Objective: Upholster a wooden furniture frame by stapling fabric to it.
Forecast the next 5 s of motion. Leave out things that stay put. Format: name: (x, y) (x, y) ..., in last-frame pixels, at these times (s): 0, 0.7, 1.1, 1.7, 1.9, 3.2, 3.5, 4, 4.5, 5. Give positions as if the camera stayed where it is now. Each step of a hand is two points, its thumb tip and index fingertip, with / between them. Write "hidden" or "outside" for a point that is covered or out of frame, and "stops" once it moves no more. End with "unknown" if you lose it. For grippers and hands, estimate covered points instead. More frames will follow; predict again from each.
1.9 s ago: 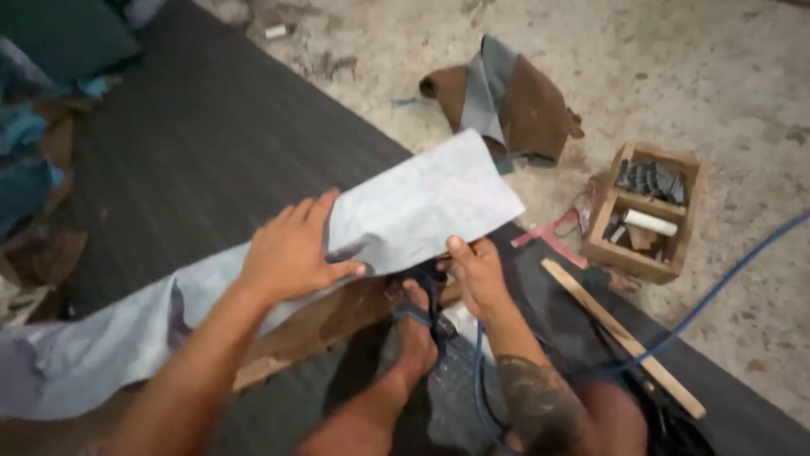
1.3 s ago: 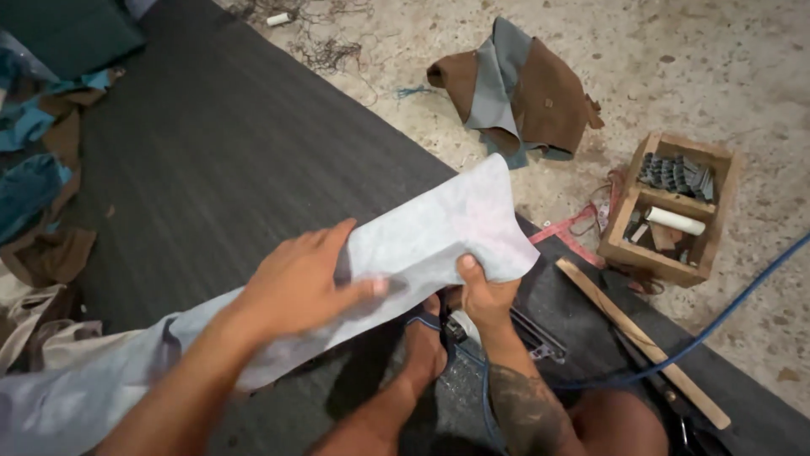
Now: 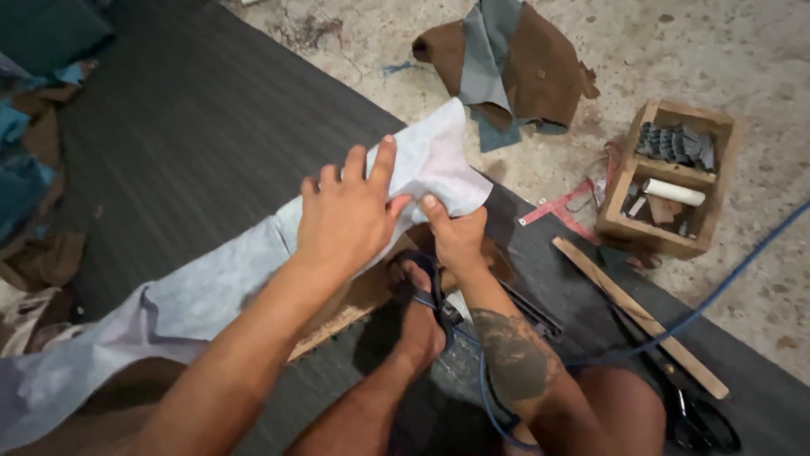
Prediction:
light grey upholstery fabric: (266, 266) (254, 265) (252, 264) (263, 273) (266, 274) (303, 262) (304, 264) (270, 278) (268, 282) (258, 291)
wooden furniture frame: (335, 317) (336, 316) (345, 311) (164, 400) (169, 405) (319, 311) (295, 320) (318, 328) (355, 325) (219, 413)
pneumatic staple gun: (519, 310) (499, 307) (630, 243) (442, 288) (441, 284) (516, 304) (505, 300) (505, 300) (525, 318) (613, 311)
left hand: (405, 202)/(387, 141) (404, 203)/(387, 142) (404, 203)/(389, 142) (384, 200)/(392, 150) (388, 204)/(396, 154) (365, 164)/(375, 162) (366, 158)/(373, 153) (393, 223)/(358, 165) (386, 228)/(366, 171) (364, 222)/(361, 176)
right hand: (426, 198)/(430, 184) (500, 326)/(509, 298) (621, 275)/(621, 229) (476, 308)/(446, 284) (467, 296)/(438, 273) (469, 301)/(481, 260) (416, 215)/(388, 195) (409, 222)/(404, 219) (512, 339)/(520, 324) (543, 324)/(562, 309)

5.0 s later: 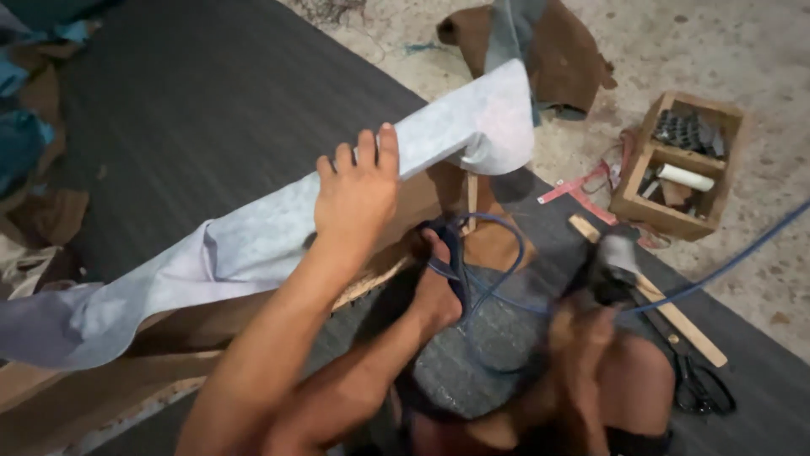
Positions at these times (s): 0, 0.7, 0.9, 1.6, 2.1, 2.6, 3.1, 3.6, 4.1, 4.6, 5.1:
light grey upholstery fabric: (278, 228) (285, 215) (287, 214) (342, 186) (320, 176) (311, 180) (334, 180) (343, 215) (346, 212) (371, 199) (379, 190)
wooden furniture frame: (240, 329) (222, 314) (224, 312) (283, 289) (225, 293) (224, 296) (267, 317) (416, 114) hidden hidden hidden
pneumatic staple gun: (607, 272) (440, 231) (435, 237) (439, 260) (518, 254) (484, 257) (484, 257) (484, 257) (484, 257) hidden hidden
left hand: (381, 172)/(382, 126) (382, 165)/(381, 124) (379, 166)/(378, 125) (348, 210)/(320, 114) (280, 244)/(254, 157) (191, 291)/(184, 198) (238, 304)/(224, 211) (313, 360)/(249, 262) (297, 209)/(306, 208) (299, 236)/(312, 219) (308, 229)/(316, 209)
right hand: (539, 292)/(558, 280) (459, 238)/(440, 232) (453, 246)/(453, 259) (456, 262)/(446, 269) (485, 266)/(509, 240) (375, 191)/(370, 141) (413, 107)/(407, 92) (416, 173)/(395, 170) (388, 259)/(381, 249) (391, 271)/(417, 262) (402, 272)/(400, 245)

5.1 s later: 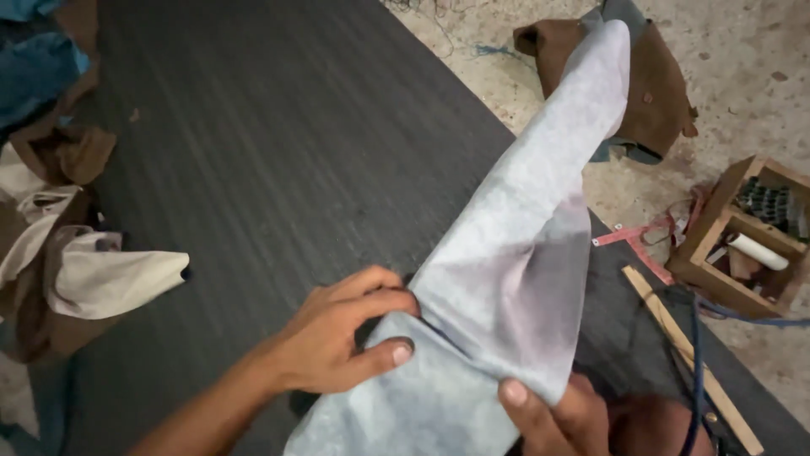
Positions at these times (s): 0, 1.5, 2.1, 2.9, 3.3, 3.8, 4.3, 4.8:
light grey upholstery fabric: (487, 291) (470, 307) (478, 292) (496, 254) (500, 247) (482, 258) (432, 257) (415, 243)
left hand: (405, 345)/(411, 309) (437, 339)/(432, 246) (447, 327)/(437, 231) (430, 411)/(399, 301) (419, 408)/(405, 344) (417, 394)/(421, 351) (424, 346)/(357, 266) (399, 330)/(347, 268)
right hand: (503, 407)/(513, 383) (497, 371)/(487, 342) (480, 365)/(479, 298) (463, 352)/(457, 314) (486, 385)/(484, 327) (482, 383)/(475, 329) (412, 327)/(408, 294) (423, 319)/(419, 300)

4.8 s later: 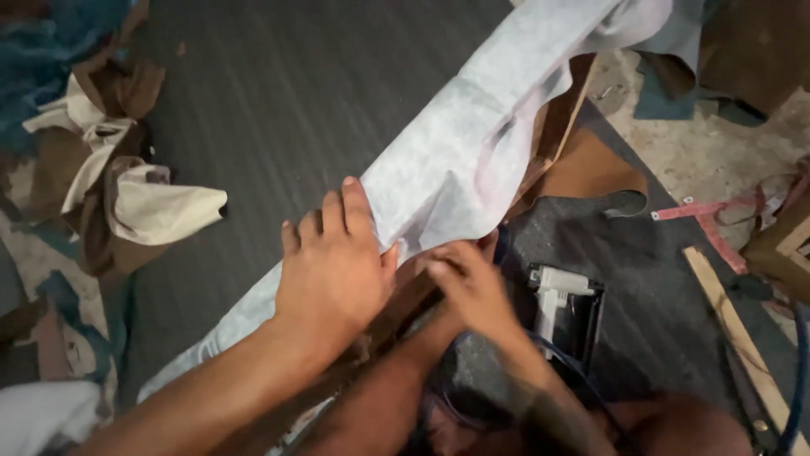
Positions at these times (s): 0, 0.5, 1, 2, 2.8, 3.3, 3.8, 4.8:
light grey upholstery fabric: (430, 177) (427, 172) (433, 186) (439, 176) (461, 163) (472, 154) (472, 163) (476, 142)
wooden furniture frame: (405, 298) (417, 280) (419, 280) (539, 167) (415, 291) (405, 311) (558, 128) (413, 288)
pneumatic staple gun: (563, 304) (566, 299) (478, 351) (430, 341) (571, 280) (559, 285) stops
left hand: (395, 252)/(345, 183) (381, 244)/(345, 185) (380, 259)/(350, 197) (367, 251)/(354, 198) (414, 253)/(386, 160) (407, 263)/(451, 176) (411, 266)/(464, 184) (452, 216)/(470, 200)
right hand: (438, 262)/(438, 243) (526, 314)/(578, 282) (484, 373)/(471, 335) (438, 308)/(419, 322) (543, 289)/(571, 262) (481, 185)/(458, 167) (490, 209)/(483, 198) (461, 199)/(439, 189)

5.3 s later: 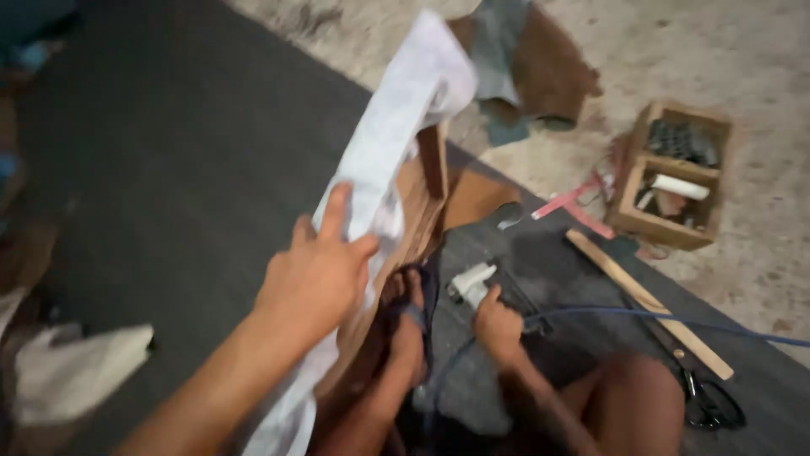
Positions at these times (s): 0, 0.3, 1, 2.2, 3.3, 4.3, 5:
light grey upholstery fabric: (373, 190) (366, 208) (352, 204) (316, 220) (327, 182) (336, 182) (345, 214)
wooden furniture frame: (386, 266) (382, 272) (397, 228) (364, 248) (357, 278) (387, 222) (395, 240)
pneumatic staple gun: (491, 294) (470, 291) (404, 342) (397, 344) (418, 324) (387, 322) (389, 340)
left hand: (360, 267)/(375, 246) (358, 274)/(343, 192) (329, 277)/(317, 206) (316, 310)/(280, 241) (340, 241)/(277, 189) (310, 257)/(290, 210) (336, 313)/(316, 215)
right hand: (482, 313)/(497, 288) (470, 318)/(466, 289) (417, 317)/(394, 317) (418, 330)/(389, 333) (431, 317)/(402, 313) (389, 299)/(372, 308) (394, 316)/(379, 326)

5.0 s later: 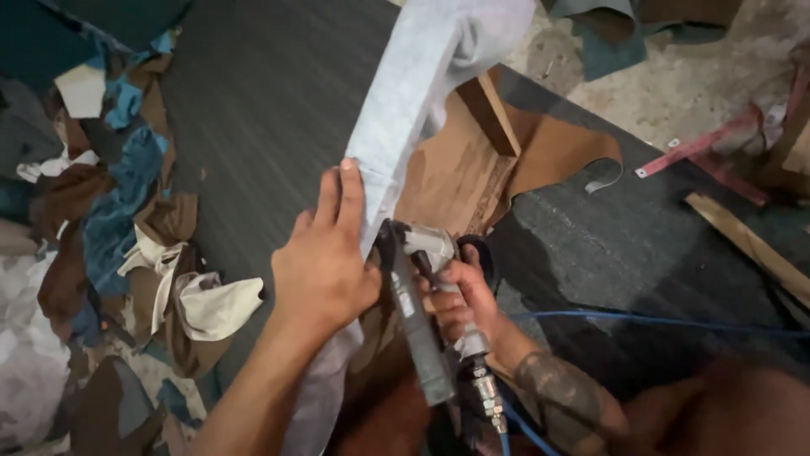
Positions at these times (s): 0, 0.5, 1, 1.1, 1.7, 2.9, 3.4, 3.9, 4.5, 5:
light grey upholstery fabric: (380, 158) (355, 245) (322, 322) (326, 338) (309, 357) (337, 307) (311, 314) (340, 312) (345, 301) (309, 322)
wooden furniture frame: (437, 190) (394, 293) (396, 241) (399, 240) hidden hidden hidden hidden hidden hidden
pneumatic staple gun: (433, 298) (516, 213) (541, 240) stops
left hand: (368, 266)/(345, 159) (363, 264)/(335, 164) (234, 351)/(288, 338) (238, 341)/(291, 341) (189, 389)/(247, 376) (289, 350)/(308, 343) (272, 392)/(294, 364) (251, 371)/(251, 364) (256, 365)/(254, 355) (239, 354)/(248, 344)
right hand: (445, 271)/(427, 282) (508, 248)/(511, 204) (498, 284)/(493, 256) (467, 330)/(455, 304) (362, 403)/(367, 347) unknown

